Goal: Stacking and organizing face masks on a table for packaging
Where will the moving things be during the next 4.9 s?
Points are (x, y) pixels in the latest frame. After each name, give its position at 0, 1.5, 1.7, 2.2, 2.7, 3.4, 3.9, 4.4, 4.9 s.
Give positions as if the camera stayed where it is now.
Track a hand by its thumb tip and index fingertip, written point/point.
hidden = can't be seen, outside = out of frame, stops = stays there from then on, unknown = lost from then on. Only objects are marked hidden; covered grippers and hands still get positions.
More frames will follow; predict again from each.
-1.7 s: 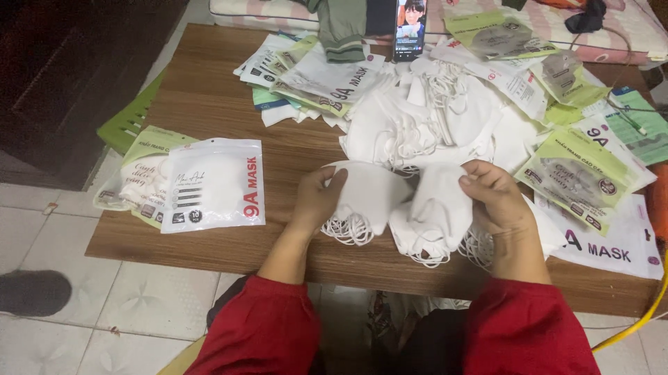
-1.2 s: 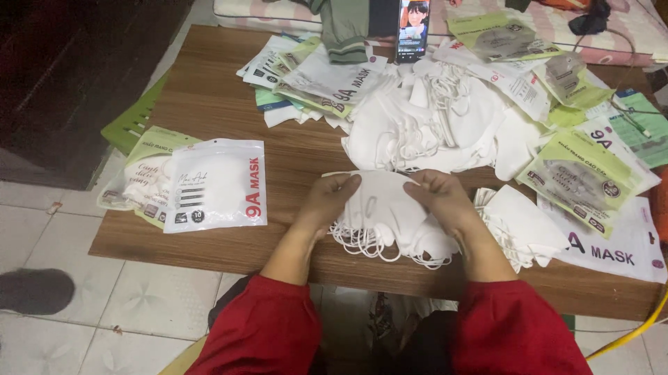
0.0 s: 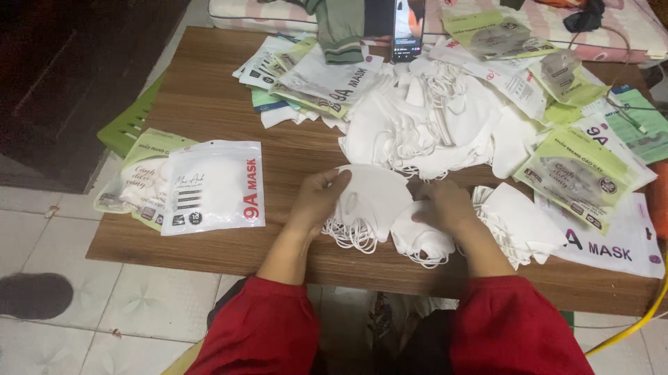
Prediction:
stack of white face masks: (369, 200) (367, 209) (367, 209) (368, 199) (365, 196) (361, 195) (363, 205) (372, 213) (371, 198)
white face mask: (420, 231) (384, 208) (380, 208) hidden hidden hidden hidden hidden hidden
white face mask: hidden hidden hidden (419, 232) (418, 231) (422, 212) (392, 210) (378, 215) hidden
left hand: (351, 172)/(355, 171) (361, 177)/(364, 178) (363, 179)/(367, 179) (354, 175)/(353, 172) (344, 170)/(346, 167) (345, 169)/(347, 167) (354, 179)/(356, 175) (369, 184)/(371, 183) (353, 171)/(355, 168)
right hand: (416, 217)/(418, 199) (394, 188)/(396, 183) (389, 188)/(392, 184) (409, 183)/(408, 178) (418, 216)/(415, 200) (434, 191)/(435, 179) (403, 190)/(404, 183) (388, 193)/(391, 188) (424, 201)/(424, 187)

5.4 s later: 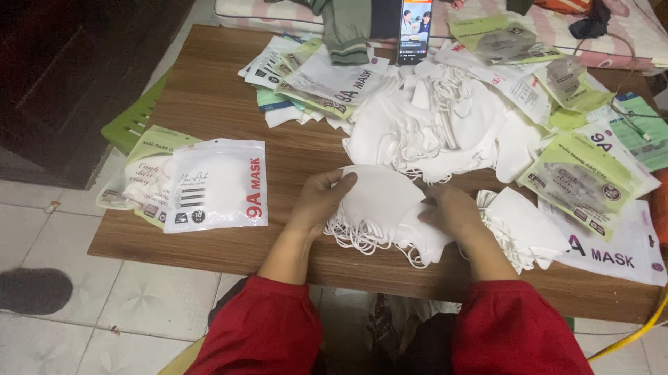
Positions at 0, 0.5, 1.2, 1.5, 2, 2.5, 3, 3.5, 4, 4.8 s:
stack of white face masks: (376, 201) (374, 201) (367, 202) (373, 212) (377, 215) (372, 201) (372, 200) (366, 201) (369, 196) (376, 210)
white face mask: (426, 233) (425, 232) (429, 198) (393, 212) (382, 215) hidden hidden hidden hidden hidden
white face mask: hidden hidden hidden hidden hidden (422, 226) (423, 220) (423, 212) (421, 217) (393, 213)
left hand: (356, 175)/(359, 173) (356, 176)/(359, 173) (358, 177)/(359, 174) (364, 181)/(367, 179) (372, 189)/(374, 187) (353, 175)/(354, 171) (356, 176)/(357, 171) (360, 178)/(358, 174) (350, 171)/(349, 165) (371, 182)/(378, 177)
right hand: (425, 216)/(426, 200) (425, 215)/(423, 206) (453, 176)/(456, 167) (402, 196)/(401, 192) (393, 199)/(393, 193) (426, 208)/(429, 195) (433, 204)/(433, 195) (432, 199)/(438, 183) (426, 211)/(430, 197) (399, 198)/(400, 195)

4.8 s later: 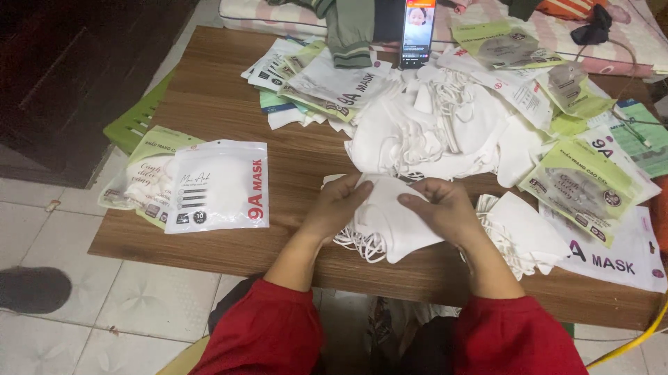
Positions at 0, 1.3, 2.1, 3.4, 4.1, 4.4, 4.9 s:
stack of white face masks: (378, 214) (384, 199) (362, 193) (314, 153) (358, 183) (366, 190) (373, 194)
bundle of white face masks: hidden hidden hidden (334, 139) (450, 118) (470, 98) (470, 98)
left hand: (373, 185)/(381, 180) (366, 194)/(364, 175) (340, 172)/(341, 166) (282, 140)/(289, 139) (332, 163)/(334, 164) (347, 169)/(348, 170) (355, 172)/(355, 172)
right hand: (401, 202)/(402, 198) (497, 300)/(490, 274) (442, 198)/(446, 187) (346, 205)/(381, 173) (449, 197)/(482, 168) (447, 183)/(472, 160) (446, 191)/(458, 168)

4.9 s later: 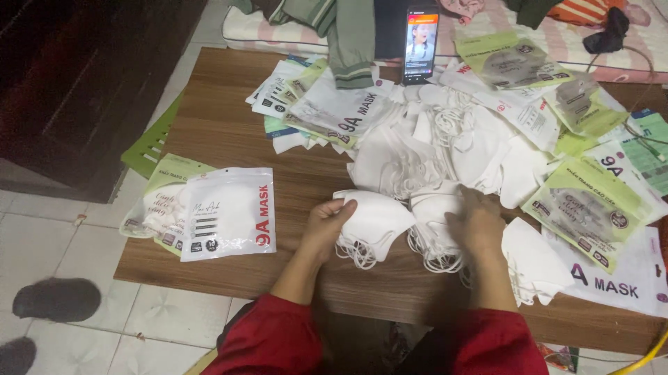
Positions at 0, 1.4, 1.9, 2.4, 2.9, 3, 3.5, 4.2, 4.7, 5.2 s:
white face mask: hidden (436, 228) (390, 228) (384, 229) hidden hidden hidden hidden hidden hidden
white face mask: hidden hidden hidden hidden (441, 223) (442, 224) (443, 224) (388, 226) (388, 227) hidden
left hand: (356, 203)/(356, 201) (358, 206)/(360, 203) (365, 207)/(370, 206) (369, 210)/(372, 208) (361, 208)/(364, 205) (361, 208)/(364, 206) (358, 206)/(360, 203) (363, 207)/(367, 206) (366, 207)/(372, 207) (362, 208)/(363, 206)
right hand: (447, 214)/(460, 190) (448, 215)/(457, 210) (402, 216)/(410, 214) (396, 218)/(404, 216) (440, 225)/(466, 202) (441, 223)/(466, 203) (461, 212)/(465, 207) (401, 217)/(405, 216) (404, 213)/(407, 213) (432, 217)/(442, 207)

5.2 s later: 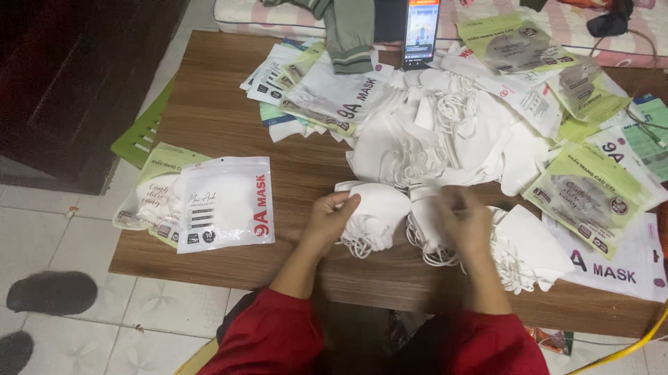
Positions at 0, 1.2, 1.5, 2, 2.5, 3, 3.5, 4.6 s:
white face mask: hidden (449, 214) (443, 215) (443, 214) (446, 211) (446, 210) (447, 201) (382, 215)
right hand: (430, 205)/(440, 195) (467, 205)/(472, 199) (461, 208)/(467, 202) (465, 213)/(473, 196) (468, 202)/(476, 196) (474, 200)/(470, 190) (480, 192)/(482, 186) (438, 204)/(443, 194)

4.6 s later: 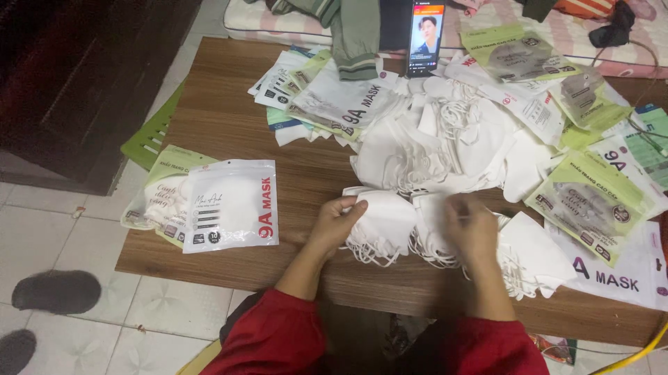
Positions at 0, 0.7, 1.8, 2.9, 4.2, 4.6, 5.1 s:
stack of white face masks: (382, 223) (383, 225) (388, 223) (389, 224) (346, 190) (361, 204) (366, 207)
white face mask: hidden (445, 217) (396, 219) (393, 221) hidden hidden hidden
left hand: (366, 203)/(368, 202) (370, 205)/(370, 204) (370, 202)/(374, 200) (378, 209)/(377, 185) (330, 186)/(328, 170) (349, 193)/(350, 183) (354, 197)/(356, 189)
right hand: (442, 209)/(447, 199) (457, 218)/(472, 196) (417, 205)/(420, 202) (409, 207)/(417, 205) (436, 230)/(436, 198) (459, 211)/(487, 186) (466, 212)/(482, 199)

